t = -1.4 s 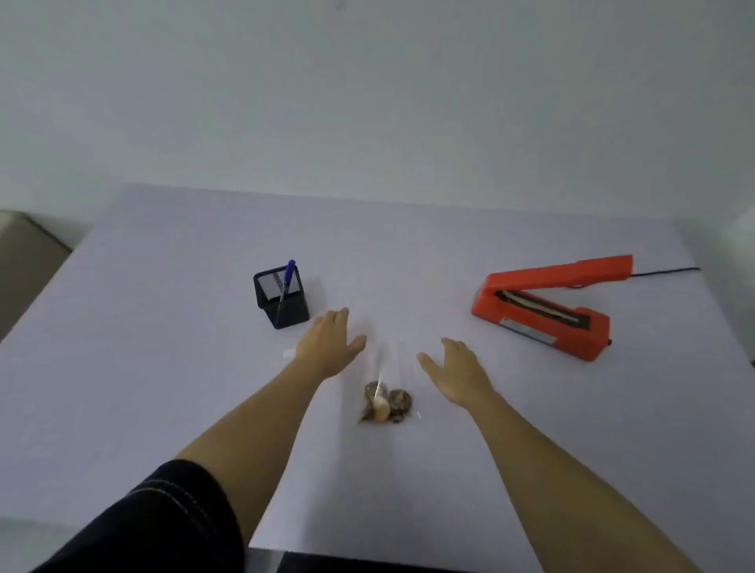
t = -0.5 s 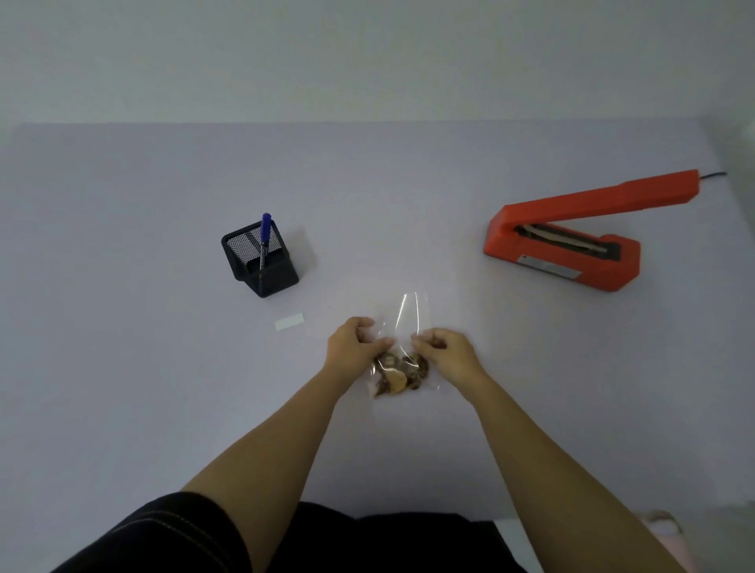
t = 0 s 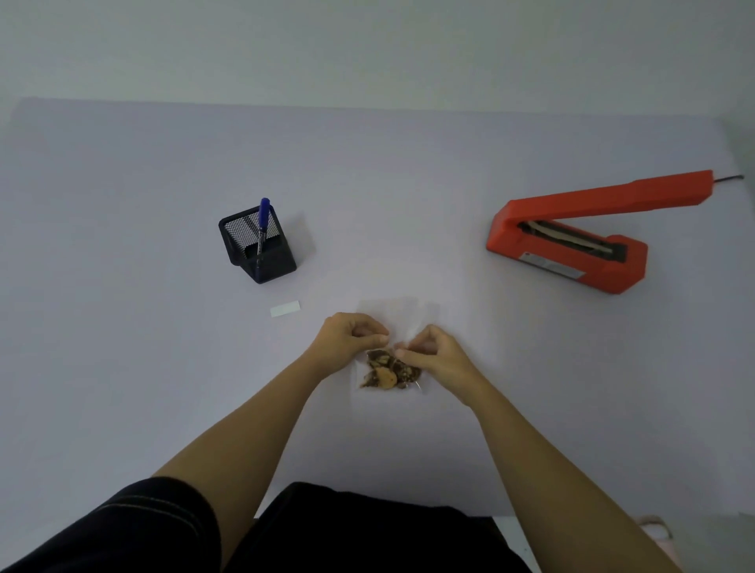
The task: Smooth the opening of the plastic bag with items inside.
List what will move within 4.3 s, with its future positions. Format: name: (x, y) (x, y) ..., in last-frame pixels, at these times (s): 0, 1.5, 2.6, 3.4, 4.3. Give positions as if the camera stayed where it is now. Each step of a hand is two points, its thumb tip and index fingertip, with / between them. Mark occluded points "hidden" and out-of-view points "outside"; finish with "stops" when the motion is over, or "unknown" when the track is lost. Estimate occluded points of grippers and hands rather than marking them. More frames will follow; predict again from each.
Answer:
left hand: (387, 341)/(385, 336) (376, 331)/(382, 325) (382, 337)/(369, 319) (379, 342)/(375, 323) (380, 340)/(386, 316)
right hand: (398, 353)/(411, 347) (401, 337)/(398, 324) (401, 338)/(418, 303) (408, 343)/(399, 331) (407, 344)/(400, 320)

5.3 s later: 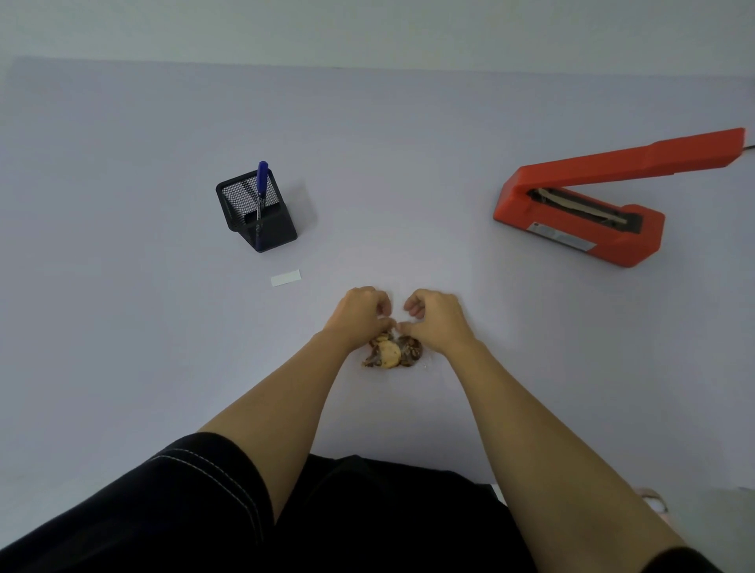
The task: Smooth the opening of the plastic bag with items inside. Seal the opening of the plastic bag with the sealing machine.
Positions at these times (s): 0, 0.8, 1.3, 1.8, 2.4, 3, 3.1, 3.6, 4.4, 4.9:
clear plastic bag of dried brown slices: (393, 338) (393, 335) (395, 335) (393, 335) (395, 335) (390, 335) (393, 336) (447, 327) (574, 262) (582, 250)
left hand: (392, 321)/(384, 314) (374, 317)/(371, 311) (375, 314)/(385, 287) (363, 311)/(376, 276) (365, 311)/(375, 275) (371, 323)/(350, 265) (374, 321)/(350, 266) (437, 301)/(440, 297) (554, 235)/(556, 247) (553, 223)/(558, 235)
right hand: (397, 328)/(405, 311) (406, 325)/(405, 320) (406, 322)/(413, 282) (411, 323)/(424, 281) (412, 319)/(424, 280) (407, 328)/(414, 289) (406, 327)/(408, 299) (471, 311)/(480, 282) (618, 251)/(613, 247) (643, 228)/(654, 234)

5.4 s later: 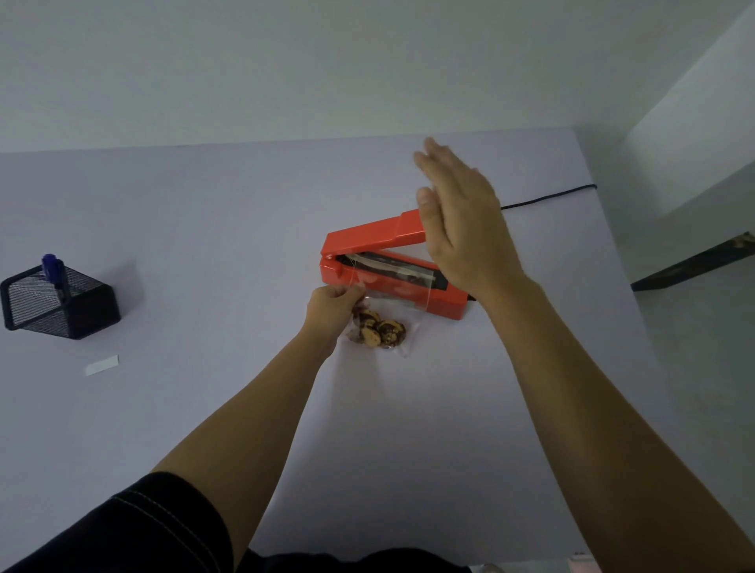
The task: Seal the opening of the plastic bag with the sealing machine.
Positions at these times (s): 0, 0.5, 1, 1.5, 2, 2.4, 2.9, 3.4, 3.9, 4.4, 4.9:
orange heat sealer with hinged arm: (392, 260) (393, 267) (393, 274) (391, 275) (391, 275) (393, 274) (394, 274) (392, 274) (392, 274) (381, 258) (367, 259)
left hand: (359, 284)/(362, 302) (359, 287)/(362, 302) (359, 284)/(365, 297) (357, 285)/(363, 299) (358, 286)/(364, 299) (359, 284)/(365, 297) (359, 284)/(364, 298) (360, 284)/(365, 297) (358, 283)/(364, 298) (359, 283)/(365, 297) (356, 283)/(348, 280)
right hand: (425, 190)/(421, 157) (448, 246)/(449, 222) (443, 269)/(450, 249) (440, 272)/(448, 249) (441, 271)/(450, 248) (443, 271)/(451, 248) (444, 271)/(451, 248) (443, 270)/(451, 247) (438, 272)/(449, 242) (372, 210)/(394, 145) (455, 213)/(453, 220)

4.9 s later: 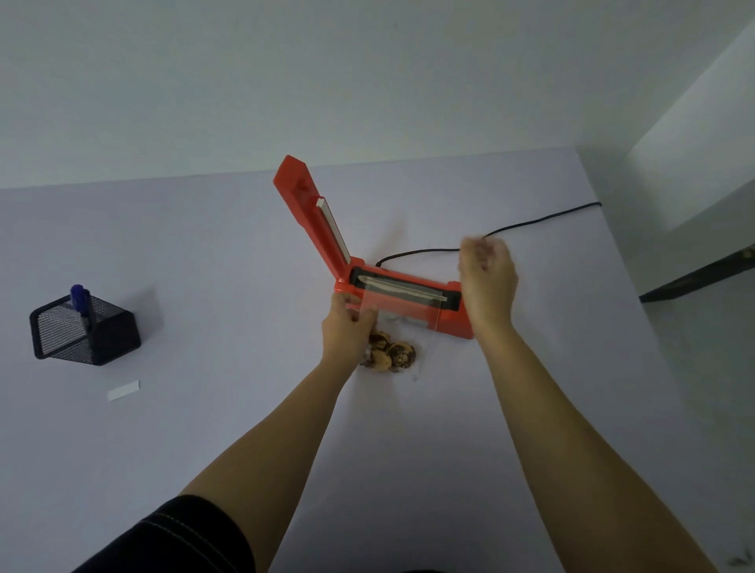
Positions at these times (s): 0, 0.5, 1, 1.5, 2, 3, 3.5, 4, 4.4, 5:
clear plastic bag of dried brown slices: (394, 338) (396, 335) (400, 333) (399, 329) (399, 329) (388, 324) (381, 326) (373, 321) (313, 386) (254, 426)
left hand: (370, 306)/(362, 303) (373, 304)/(378, 288) (373, 303)/(382, 292) (377, 300)/(384, 296) (378, 302)/(385, 293) (372, 304)/(373, 288) (368, 304)/(365, 286) (359, 302)/(352, 283) (297, 355)/(291, 344) (238, 391)/(234, 393)
right hand: (466, 238)/(464, 245) (433, 307)/(426, 338) (432, 309)/(428, 313) (431, 303)/(426, 309) (432, 293)/(431, 295) (411, 290)/(412, 282) (399, 303)/(401, 287) (402, 309)/(406, 293) (354, 339)/(358, 329) (290, 391)/(305, 362)

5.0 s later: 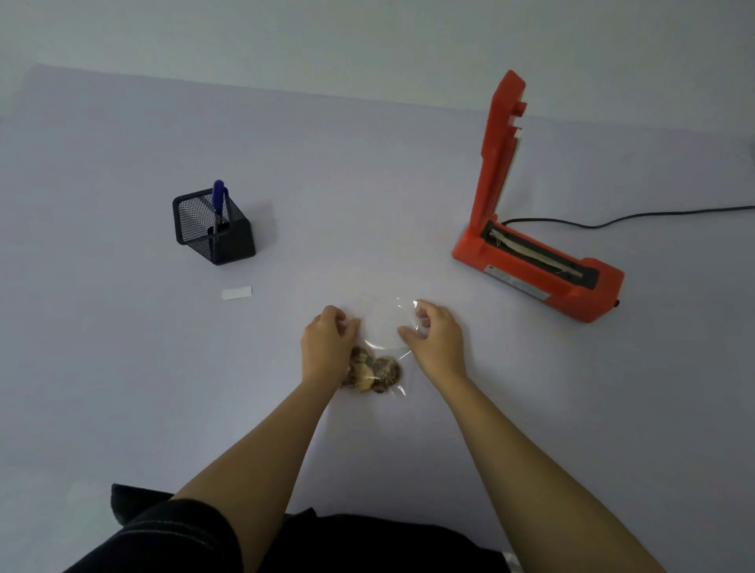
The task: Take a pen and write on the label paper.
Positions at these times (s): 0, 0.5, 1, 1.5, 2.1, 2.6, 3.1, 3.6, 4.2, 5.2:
clear plastic bag of dried brown slices: (379, 353) (351, 356) stops
blue marker pen: (217, 211) (217, 211) (223, 209) (223, 165) (271, 176) (336, 162) (279, 268) (273, 273) (271, 282) (271, 295)
small blue pen cap: hidden hidden hidden (192, 213) (220, 210) (190, 278) (151, 297) stops
small white paper label: (236, 293) (236, 293) (236, 293) (236, 293) (236, 293) (236, 293) (236, 293) (236, 293) (240, 296) (233, 310)
left hand: (352, 318)/(344, 319) (180, 243)/(191, 243) (175, 217)/(195, 223) (175, 201)/(184, 191) (213, 212)/(222, 223) (188, 276)/(194, 302) (155, 303)/(157, 301) (188, 308)/(190, 299) (228, 309)/(229, 303) (219, 312)/(220, 306)
right hand: (400, 331)/(415, 306) (308, 222)/(310, 206) (216, 191)/(218, 178) (227, 117)/(228, 112) (255, 151)/(239, 188) (332, 138)/(310, 168) (241, 238)/(245, 265) (227, 247)/(238, 272) (224, 259)/(237, 282) (236, 277)/(252, 303)

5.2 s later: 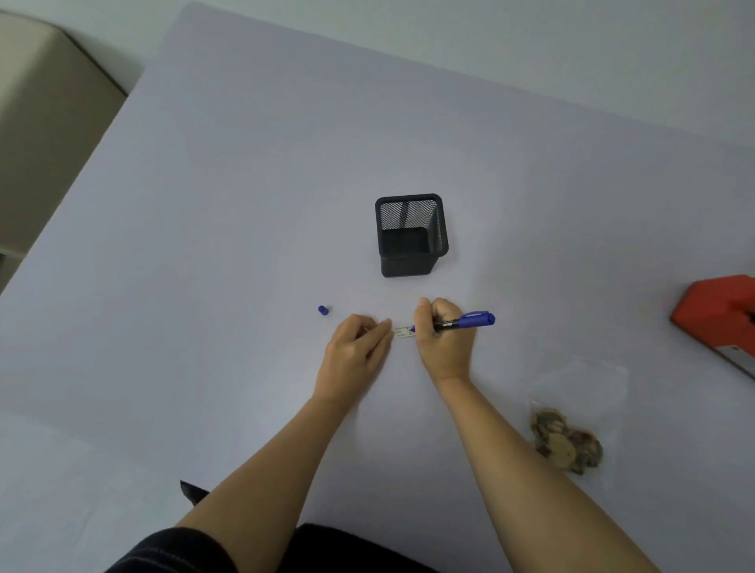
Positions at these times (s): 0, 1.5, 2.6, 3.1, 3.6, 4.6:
left hand: (385, 331)/(382, 322) (385, 330)/(383, 324) (384, 329)/(383, 323) (379, 328)/(378, 322) (377, 366)/(363, 326) (376, 370)/(365, 330)

